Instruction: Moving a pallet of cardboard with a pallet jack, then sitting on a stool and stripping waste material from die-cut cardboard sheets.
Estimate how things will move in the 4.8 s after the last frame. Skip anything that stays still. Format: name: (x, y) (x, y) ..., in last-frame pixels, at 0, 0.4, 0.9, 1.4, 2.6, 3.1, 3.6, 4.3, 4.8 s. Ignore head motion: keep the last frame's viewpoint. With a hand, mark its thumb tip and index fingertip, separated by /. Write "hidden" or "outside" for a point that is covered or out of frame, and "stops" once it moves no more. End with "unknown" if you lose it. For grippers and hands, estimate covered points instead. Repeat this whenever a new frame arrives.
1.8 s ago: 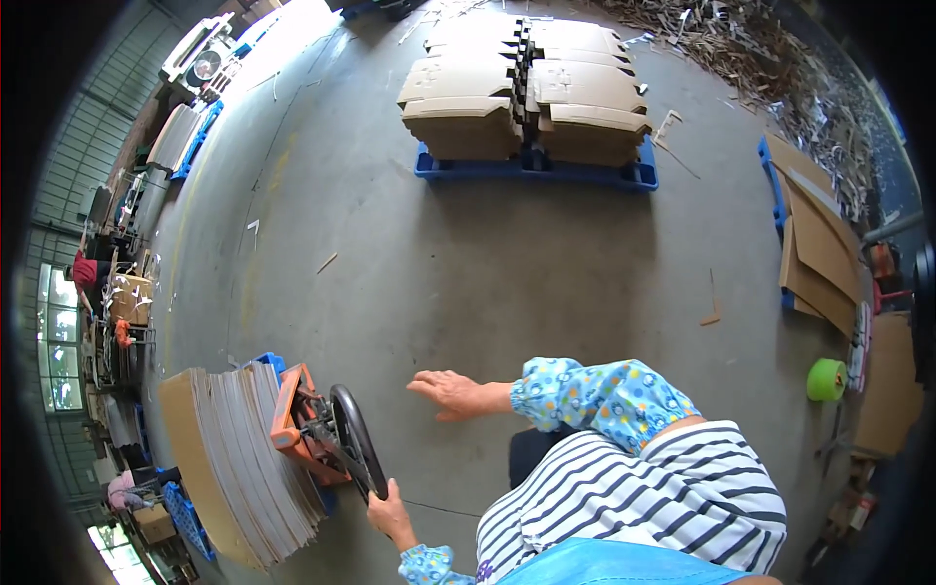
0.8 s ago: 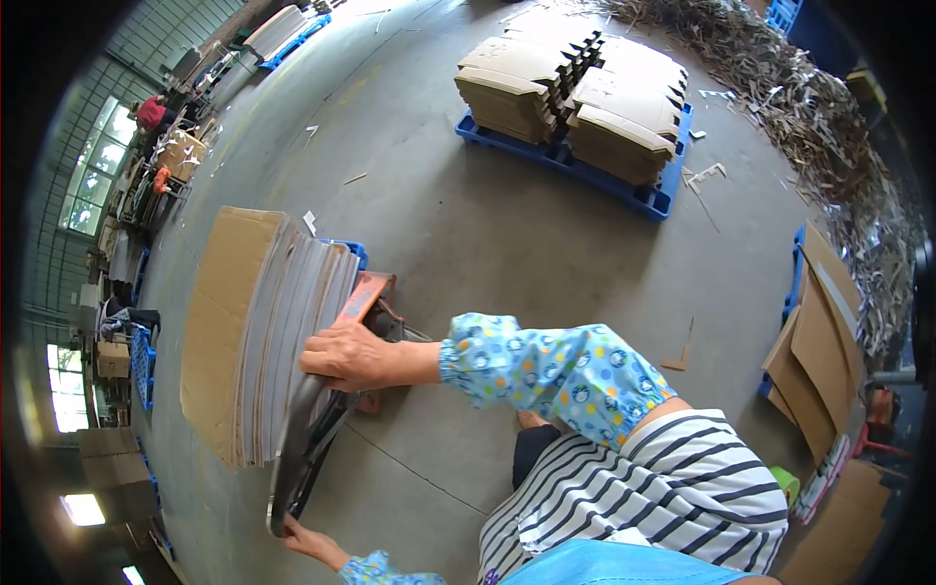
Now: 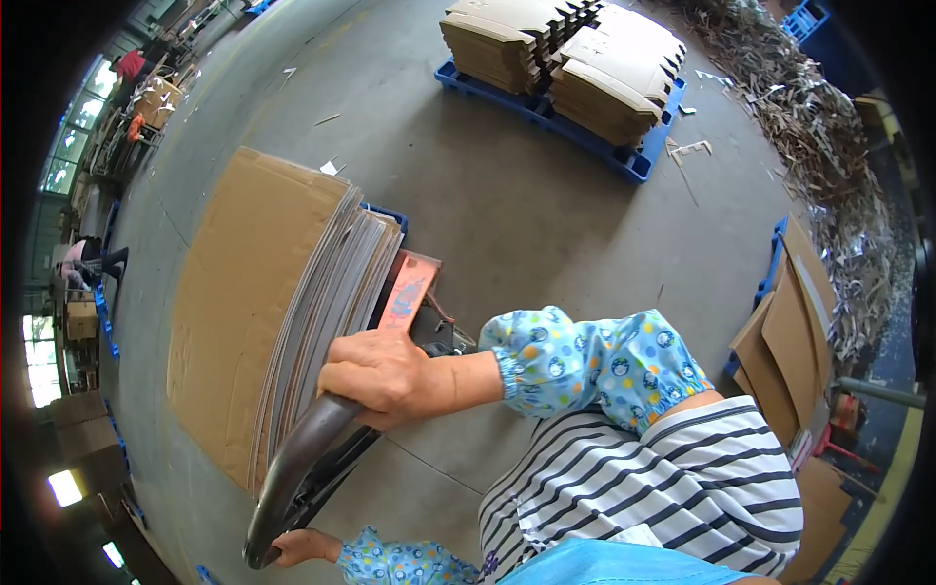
orange pallet jack: (411, 300) (470, 343) (496, 380) (496, 395) (549, 489) (540, 495) (578, 428) (587, 382) (536, 374)
blue pallet stacked with large cardboard sheets: (278, 314) (323, 354) (359, 360) (348, 360) (449, 529) (420, 488) (487, 416) (489, 329) (426, 292)
left hand: (263, 537)/(277, 526) (317, 576)/(325, 566) outside outside (349, 575)/(345, 574) (428, 542)/(425, 534) (402, 535)/(408, 537) (388, 511)/(393, 513) (336, 540)/(349, 542)
right hand: (338, 400)/(329, 385) (442, 469)/(442, 460) (510, 530)/(508, 531) (522, 551)/(514, 555) (540, 429)/(558, 413) (623, 371)/(642, 366) (629, 467)/(645, 470) (630, 477)/(645, 480) (576, 557)/(586, 549)

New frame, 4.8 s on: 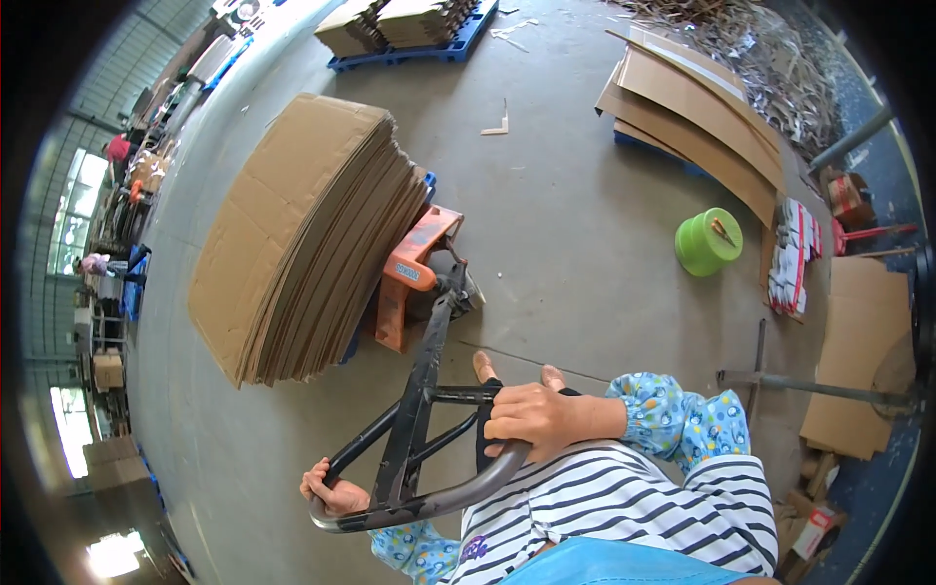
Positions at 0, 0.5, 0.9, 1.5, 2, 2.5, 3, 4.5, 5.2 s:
orange pallet jack: (421, 278) (306, 285) (182, 233) (179, 200) (164, 220) (252, 323) (272, 358) (279, 278) (292, 266)
blue pallet stacked with large cardboard sheets: (307, 237) (194, 216) (134, 174) (150, 174) (142, 189) (184, 272) (226, 284) (279, 205) (296, 181)
left hand: (307, 476)/(319, 477) (183, 443)/(196, 449) (114, 368)/(124, 380) (149, 471)/(166, 477) (177, 464)/(196, 472) (263, 462)/(264, 466) (258, 467)/(267, 473) (148, 360)/(146, 360) (157, 267)/(156, 263)
right hand: (495, 449)/(497, 437) (337, 432)/(314, 404) (165, 283)/(154, 245) (197, 129)/(204, 109) (185, 142)/(186, 129) (206, 253)/(206, 244) (211, 316)/(211, 305) (243, 298)/(246, 290) (246, 276)/(250, 263)

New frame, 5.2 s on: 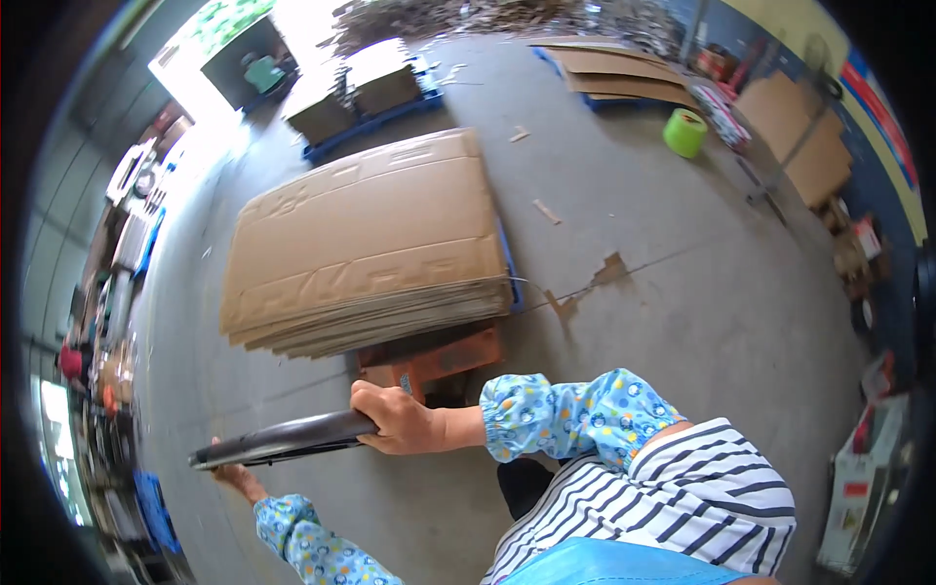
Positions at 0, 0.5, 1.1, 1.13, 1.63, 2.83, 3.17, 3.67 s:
orange pallet jack: (424, 370) (405, 343) (388, 316) (387, 315) (366, 306) (362, 317) (370, 306) (361, 299)
blue pallet stacked with large cardboard sheets: (373, 241) (365, 196) (349, 167) (351, 168) (321, 169) (309, 234) stops
left hand: (218, 441)/(215, 434) (227, 346)/(234, 351) (228, 280)/(232, 279) (225, 283)/(230, 281) (239, 270)/(237, 267) (435, 478)/(414, 468) (420, 478)/(410, 474) (364, 511)/(341, 483)
right hand: (365, 429)/(364, 410) (385, 293)/(394, 276) (349, 234)/(347, 257) (332, 246)/(336, 260) (318, 277)/(320, 257) (530, 423)/(510, 408) (495, 445)/(490, 439) (419, 495)/(413, 487)

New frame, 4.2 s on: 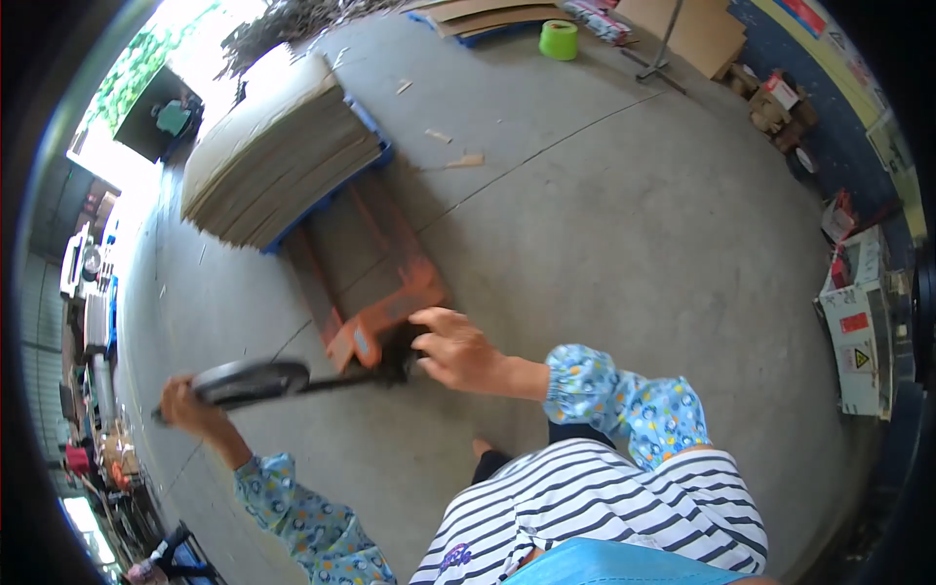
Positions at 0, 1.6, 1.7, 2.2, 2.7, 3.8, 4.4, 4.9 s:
orange pallet jack: (377, 322) (739, 101) stops
large pedestal fan: (668, 32) (668, 32) (668, 32) (668, 32) (668, 32) outside stops
left hand: (195, 373)/(199, 374) (589, 65)/(583, 64) (601, 73)/(594, 73) (624, 56)/(619, 58) (682, 43)/(679, 48) (686, 21)/(691, 28) (690, 19)/(691, 20) (688, 19)/(687, 19)
right hand: (439, 351)/(433, 333) (718, 205)/(721, 207) (715, 163)/(717, 167) (716, 95)/(718, 98) (740, 89)/(742, 92) (704, 7)/(700, 3) stops

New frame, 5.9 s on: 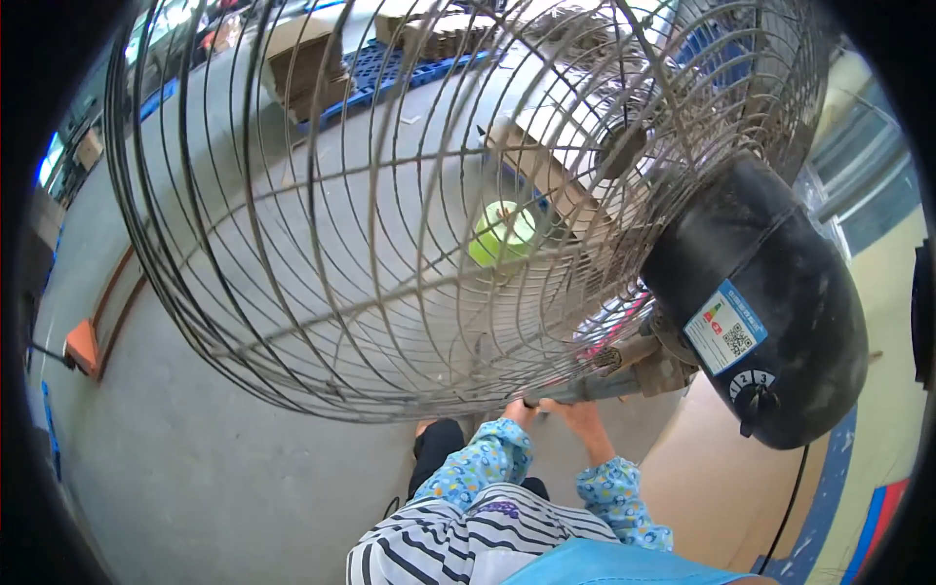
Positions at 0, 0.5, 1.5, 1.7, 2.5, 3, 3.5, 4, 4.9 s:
large pedestal fan: (629, 300) (653, 318) (700, 350) (713, 373) (716, 390) (686, 380) (742, 365) stops
orange-handled pliers: (506, 219) (506, 219) (506, 219) (506, 219) (506, 219) (506, 219) (506, 219) (506, 219) (508, 242)
left hand: (533, 398)/(535, 395) (443, 429)/(443, 431) (307, 487)/(308, 486) (295, 474)/(297, 475) (293, 464)/(294, 463) (307, 453)/(309, 452) (369, 348)/(371, 347) (285, 287)/(286, 289) (348, 209)/(343, 215)
right hand: (545, 403)/(551, 388) (566, 397)/(574, 390) (612, 386)/(621, 383) (619, 392)/(627, 389) (618, 392)/(623, 392) (626, 405)/(633, 401) (473, 425)/(477, 432) (454, 273)/(456, 281) (497, 248)/(489, 254)

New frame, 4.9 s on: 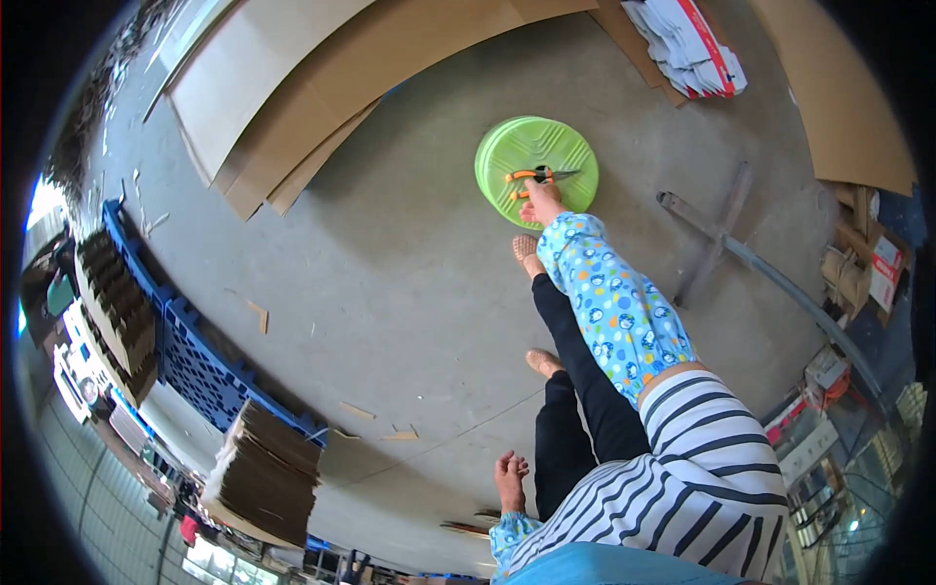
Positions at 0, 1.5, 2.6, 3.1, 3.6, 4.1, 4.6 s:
orange-handled pliers: (535, 177) (702, 480) (837, 410) (875, 353) (887, 276) (873, 228) (879, 233)
left hand: (514, 458)/(512, 453) (697, 462)/(688, 463) unknown
right hand: (523, 181)/(525, 194) (683, 476)/(685, 464) (832, 395)/(825, 390) (867, 341)/(860, 341) (880, 266)/(875, 264) (861, 232)/(856, 232) (856, 275)/(852, 276)

